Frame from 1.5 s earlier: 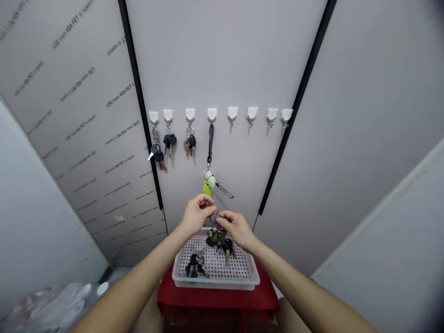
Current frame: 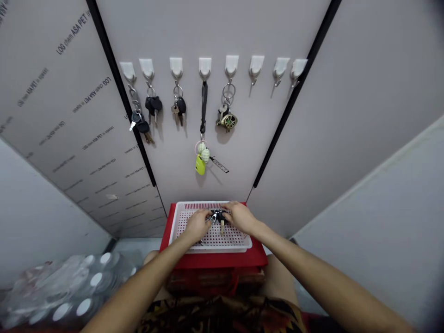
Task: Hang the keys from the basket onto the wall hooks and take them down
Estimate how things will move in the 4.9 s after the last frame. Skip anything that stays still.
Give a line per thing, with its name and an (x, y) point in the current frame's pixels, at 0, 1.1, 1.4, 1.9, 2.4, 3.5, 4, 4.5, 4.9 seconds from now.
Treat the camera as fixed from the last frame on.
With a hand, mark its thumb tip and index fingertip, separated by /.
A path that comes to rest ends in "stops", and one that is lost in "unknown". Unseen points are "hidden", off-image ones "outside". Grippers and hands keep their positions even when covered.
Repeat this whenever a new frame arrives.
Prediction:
black keys on a silver carabiner: (219, 217) (229, 183) (251, 122) (243, 124) stops
large black key with small fob: (213, 217) (213, 217) (213, 217) (213, 217) (209, 215) (233, 191) (270, 118) (267, 108) (267, 108)
left hand: (210, 222)/(213, 217) (231, 166)/(233, 160) (255, 134)/(261, 118) (232, 173)/(237, 160) (197, 222)/(201, 215) (230, 183)/(229, 184) (270, 126)/(274, 115) (229, 184)/(234, 175) (188, 235)/(196, 230)
right hand: (224, 215)/(221, 212) (236, 168)/(234, 173) (259, 90)/(258, 98) (261, 112)/(260, 108) (214, 217)/(213, 212) (238, 185)/(236, 186) (283, 100)/(278, 106) (281, 104)/(278, 102) (209, 224)/(205, 224)

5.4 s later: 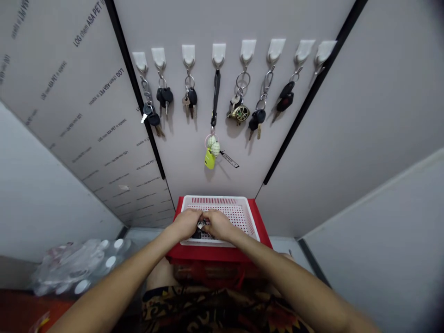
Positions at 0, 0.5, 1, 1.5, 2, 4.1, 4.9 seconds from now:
bunch of silver and black keys: (202, 224) (209, 215) (230, 195) (239, 186) (246, 180) (309, 93) (309, 93)
left hand: (196, 223)/(203, 220) (203, 211)/(208, 203) (225, 192)/(227, 189) (240, 190)/(233, 182) (231, 173)/(231, 170) unknown
right hand: (204, 228)/(200, 222) (212, 213)/(213, 216) (233, 189)/(231, 188) (238, 184)/(237, 180) (253, 174)/(252, 178) (237, 210)/(230, 204) (271, 107)/(285, 73)

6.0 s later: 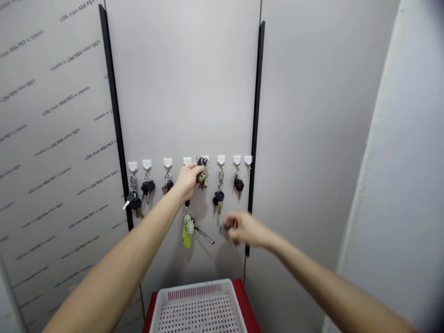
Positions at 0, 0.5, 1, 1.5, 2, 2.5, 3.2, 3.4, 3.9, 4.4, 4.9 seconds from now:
black keys on a wide metal clip: (134, 198) (134, 198) (134, 198) (134, 198) (131, 192) (134, 179) hidden hidden hidden hidden hidden
black-headed keys on a small ring: (148, 188) (148, 188) (148, 188) (148, 188) (148, 188) (143, 174) hidden hidden hidden hidden hidden
bunch of black and brass keys: (168, 186) (168, 186) (168, 186) (168, 186) (169, 188) (169, 165) hidden hidden hidden hidden hidden
black lanyard with neon yellow fob: (188, 223) (188, 223) (188, 223) (188, 223) (188, 223) (188, 223) (188, 223) (188, 221) (200, 283) (218, 306) (196, 317)
key bunch with round brass ornament: (202, 173) (197, 216) (192, 273) outside stops
black keys on a silver carabiner: (219, 196) (219, 196) (215, 220) (211, 256) hidden hidden hidden hidden hidden hidden hidden
large black key with small fob: (239, 185) (238, 183) (236, 157) (227, 173) hidden hidden hidden hidden hidden hidden hidden
bunch of silver and black keys: (228, 228) (223, 317) (223, 317) (223, 317) hidden hidden hidden hidden hidden hidden hidden
left hand: (206, 172)/(204, 173) (221, 231)/(216, 218) unknown
right hand: (233, 235)/(224, 228) (237, 187)/(240, 182) (239, 153)/(237, 156) (225, 171)/(224, 175) (162, 193)/(167, 185) (161, 162)/(162, 167) (189, 202)/(189, 203) (183, 181)/(183, 188) (201, 236)/(205, 245) (228, 296)/(234, 306) (215, 191)/(213, 218)

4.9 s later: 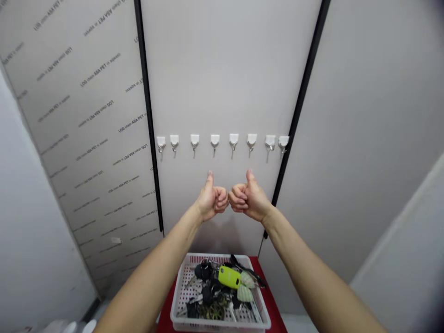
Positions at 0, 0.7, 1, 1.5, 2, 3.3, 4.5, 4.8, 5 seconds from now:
black keys on a wide metal clip: hidden hidden hidden hidden (206, 254) (163, 169) stops
black-headed keys on a small ring: hidden hidden hidden hidden hidden hidden (201, 262) (190, 223) (181, 194)
left hand: (209, 171)/(218, 197) (203, 245)/(205, 256) (202, 270)/(205, 259) (200, 275)/(204, 260) (205, 241)/(208, 246) (179, 236)/(182, 230) (199, 259)/(200, 250) (192, 226)/(191, 220) (180, 197)/(177, 192)
right hand: (249, 168)/(245, 195) (213, 254)/(220, 261) (215, 268)/(216, 266) (215, 272)/(213, 267) (208, 232)/(205, 232) (199, 250)/(192, 244) (202, 247)/(203, 250) (192, 216)/(192, 219) (183, 186)/(183, 188)

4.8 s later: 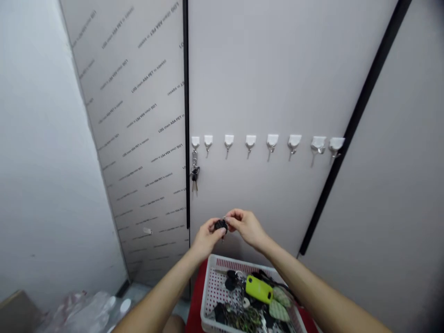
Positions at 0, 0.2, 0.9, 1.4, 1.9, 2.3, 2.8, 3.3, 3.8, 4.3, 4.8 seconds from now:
black-headed keys on a small ring: (221, 226) (212, 194) (205, 163) stops
key bunch with round brass ornament: (243, 319) (243, 319) (243, 319) (243, 319) (243, 319) (237, 311) (229, 262) (227, 244) (227, 174) stops
left hand: (226, 229)/(224, 223) (215, 198)/(211, 192) (208, 167)/(208, 165) (229, 277)/(232, 269) (225, 307)/(229, 303) (232, 303)/(231, 304) (235, 251)/(232, 254) (226, 233)/(226, 232) (222, 162)/(224, 163) (223, 194)/(225, 184) (236, 285)/(234, 274)
right hand: (226, 218)/(226, 221) (218, 187)/(218, 189) (213, 154)/(208, 151) (243, 281)/(238, 280) (250, 327)/(243, 310) (249, 317)/(246, 315) (239, 255)/(234, 248) (234, 229)/(234, 234) (232, 155)/(231, 157) (242, 181)/(238, 175) (245, 280)/(245, 278)

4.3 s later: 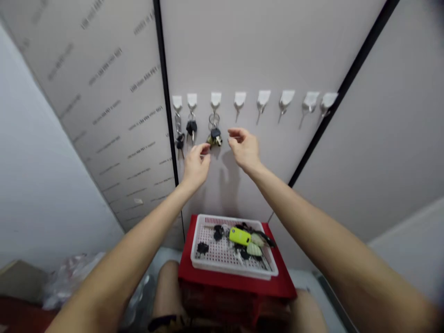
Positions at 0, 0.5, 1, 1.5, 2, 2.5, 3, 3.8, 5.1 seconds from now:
black lanyard with neon yellow fob: (247, 240) (247, 240) (247, 240) (247, 240) (247, 240) (247, 240) (260, 243) (267, 190) (266, 173)
black keys on a silver carabiner: (219, 232) (224, 233) (224, 232) (232, 181) (235, 123) (236, 132) stops
left hand: (209, 161)/(211, 151) (222, 237)/(221, 230) (221, 235)/(225, 227) (227, 184)/(227, 180) (232, 127)/(236, 116) (228, 205)/(232, 196) (257, 252)/(257, 238) (258, 162)/(255, 151) (253, 179)/(255, 170)
right hand: (229, 147)/(225, 141) (230, 233)/(230, 232) (228, 224)/(226, 228) (237, 171)/(236, 173) (244, 111)/(240, 110) (254, 193)/(248, 191) (269, 247)/(265, 243) (257, 164)/(249, 172) (266, 162)/(263, 157)

